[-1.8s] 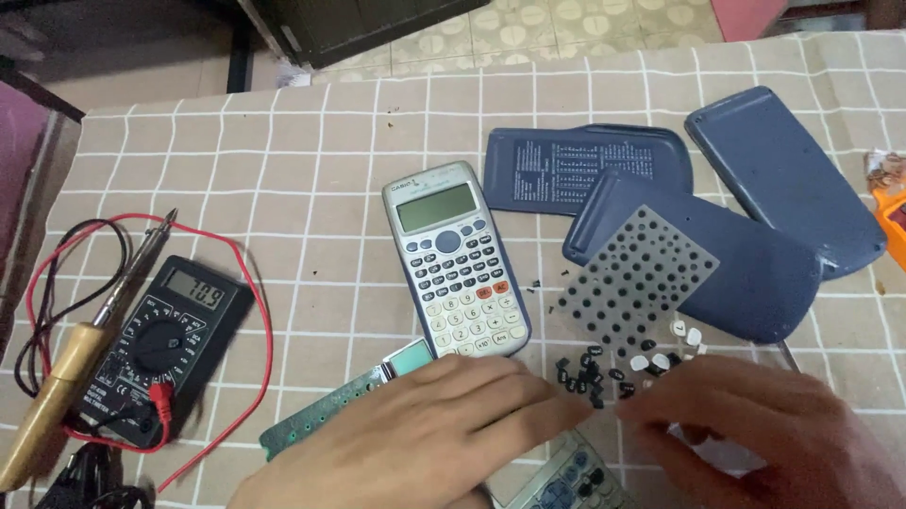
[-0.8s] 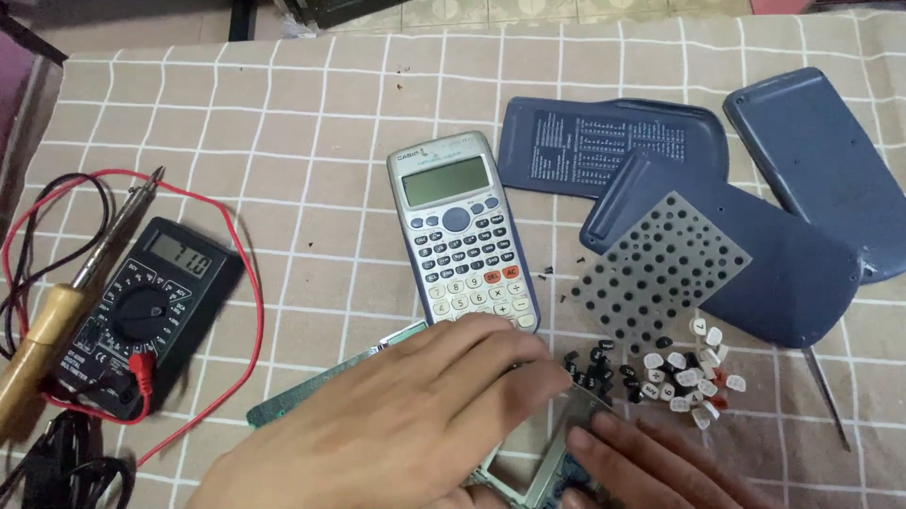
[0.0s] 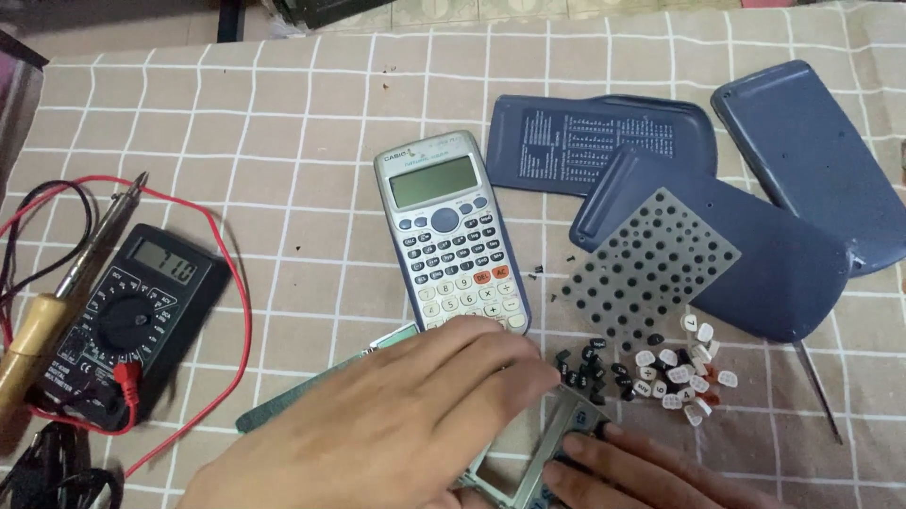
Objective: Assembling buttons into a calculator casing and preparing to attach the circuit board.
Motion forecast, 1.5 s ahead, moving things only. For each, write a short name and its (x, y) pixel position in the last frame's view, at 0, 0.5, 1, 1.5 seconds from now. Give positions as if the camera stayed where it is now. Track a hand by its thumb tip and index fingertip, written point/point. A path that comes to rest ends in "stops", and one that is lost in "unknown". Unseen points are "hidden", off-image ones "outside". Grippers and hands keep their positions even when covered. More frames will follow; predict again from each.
left hand: outside/(550, 377) (519, 497)/(542, 392) outside/(538, 397) outside/(540, 410)
right hand: outside/(543, 468) (581, 499)/(541, 464) outside/(539, 471) outside/(542, 474)

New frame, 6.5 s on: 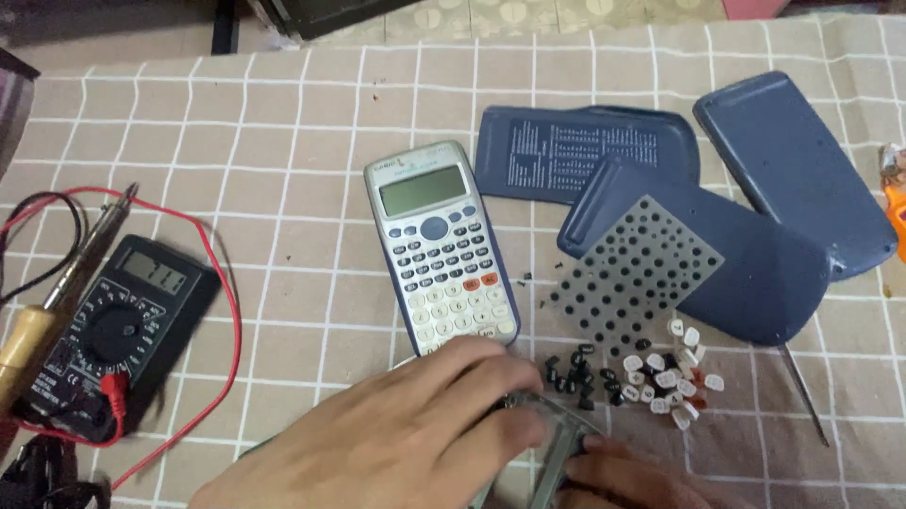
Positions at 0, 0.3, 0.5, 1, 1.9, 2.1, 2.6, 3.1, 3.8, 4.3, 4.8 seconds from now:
grey calculator front casing: (566, 469) (567, 462) (565, 460) (575, 454) (584, 447) (579, 463) (571, 506) (587, 476) (566, 493) (574, 506) outside
left hand: (509, 492)/(532, 436) (503, 473)/(530, 427) (513, 484)/(529, 425) (513, 498)/(520, 397) (513, 499)/(571, 492) (517, 506)/(575, 443) outside/(594, 507) (523, 456)/(572, 430) outside/(580, 482) outside/(578, 489) outside/(577, 484)

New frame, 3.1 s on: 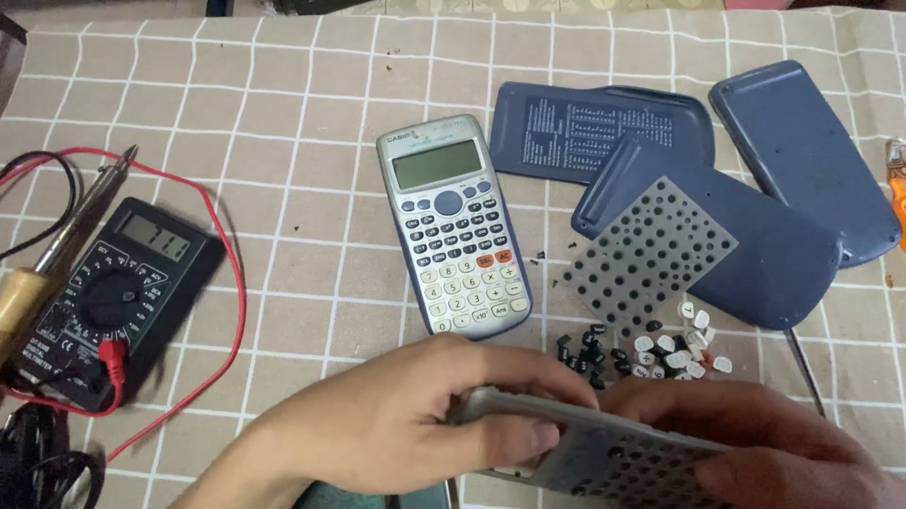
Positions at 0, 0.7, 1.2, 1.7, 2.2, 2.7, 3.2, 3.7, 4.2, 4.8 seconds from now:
grey calculator front casing: (602, 455) (588, 469) (597, 482) (603, 485) (570, 498) (581, 472) (563, 466) outside outside (578, 472)
left hand: (549, 430)/(593, 407) (552, 485)/(605, 457) (554, 497)/(605, 464) (547, 498)/(602, 459) outside outside/(586, 492) outside/(570, 459) outside outside outside/(570, 459)
right hand: (688, 450)/(617, 423) (670, 480)/(609, 473) (679, 500)/(616, 490) (708, 477)/(620, 457) outside/(602, 508) outside/(575, 464) outside/(566, 458) (568, 505)/(537, 458) (549, 473)/(537, 446) (611, 433)/(617, 390)

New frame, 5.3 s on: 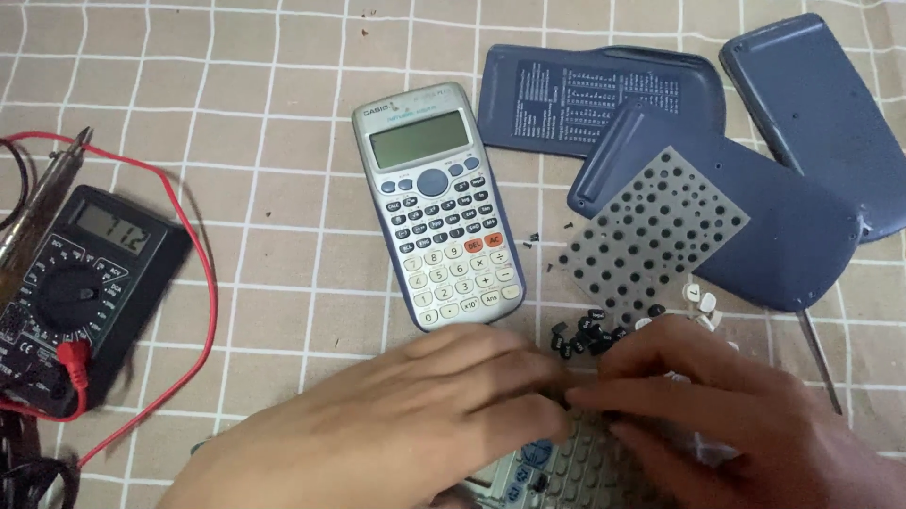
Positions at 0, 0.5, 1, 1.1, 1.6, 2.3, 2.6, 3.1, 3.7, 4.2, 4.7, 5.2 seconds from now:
grey calculator front casing: (569, 460) (569, 454) (576, 456) (576, 455) (579, 454) (590, 460) stops
small black calculator button: (565, 400) (568, 401) hidden hidden hidden (587, 410) stops
left hand: outside/(557, 440) (468, 493)/(551, 408) outside/(561, 418) (502, 505)/(565, 412) outside/(559, 422) outside/(562, 442) outside/(563, 443) (541, 506)/(557, 420) (488, 331)/(505, 328) (381, 243)/(386, 202) (393, 253)/(400, 222) (460, 305)/(467, 272)
right hand: (615, 431)/(569, 395) (623, 435)/(585, 430) (582, 441)/(572, 406) (590, 444)/(573, 397) (605, 455)/(583, 395) (707, 338)/(694, 292) (629, 368)/(615, 321) (620, 355)/(606, 332) (617, 405)/(548, 366) (628, 376)/(611, 348) (647, 358)/(666, 353) (596, 388)/(574, 356)

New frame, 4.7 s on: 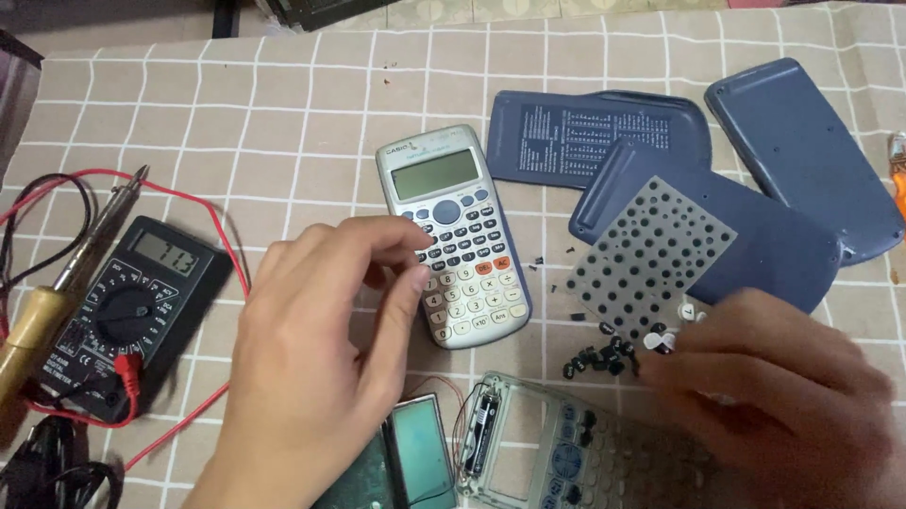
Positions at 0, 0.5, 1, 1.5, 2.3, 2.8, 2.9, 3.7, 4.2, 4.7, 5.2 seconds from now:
small black calculator button: hidden hidden hidden hidden (618, 343) (616, 353) (616, 354) (622, 347) (622, 345) (620, 347) (616, 367)
left hand: (412, 275)/(419, 248) (470, 320)/(477, 291) (461, 314)/(468, 285) (470, 320)/(478, 280) (472, 323)/(475, 290) (472, 324)/(478, 292) (472, 325)/(478, 292) (472, 324)/(478, 299) (472, 323)/(478, 301) (470, 322)/(476, 300) (476, 325)/(477, 310)
right hand: (643, 371)/(660, 366) (596, 399)/(575, 369) (605, 400)/(572, 355) (609, 379)/(588, 344) (635, 373)/(639, 358) (623, 367)/(621, 347) (621, 369)/(624, 348) (634, 366)/(635, 338) (636, 366)/(638, 341) (631, 387)/(632, 343) (624, 387)/(619, 358)

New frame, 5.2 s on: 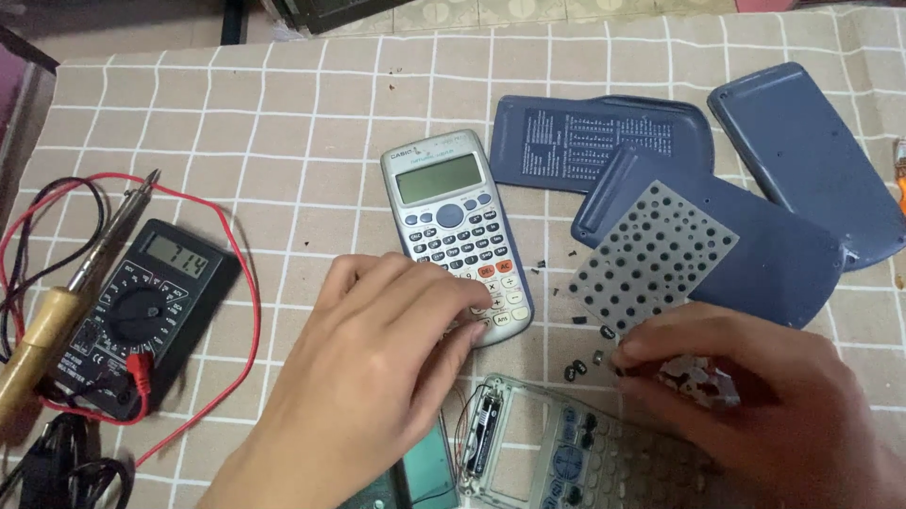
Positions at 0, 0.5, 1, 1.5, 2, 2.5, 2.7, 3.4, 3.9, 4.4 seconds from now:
left hand: (481, 326)/(482, 311) (462, 315)/(472, 289) (404, 264)/(410, 233) (424, 276)/(422, 239) (448, 298)/(448, 267) (434, 288)/(433, 256) (409, 271)/(408, 233) (421, 282)/(425, 247) (435, 290)/(432, 254) (435, 290)/(435, 255)
right hand: (628, 389)/(623, 360) (628, 388)/(616, 358) (626, 388)/(613, 348) (729, 448)/(744, 448) (664, 429)/(645, 393) (660, 373)/(675, 368) (653, 375)/(673, 356) (637, 377)/(639, 349) (634, 382)/(625, 345) (622, 390)/(601, 347)

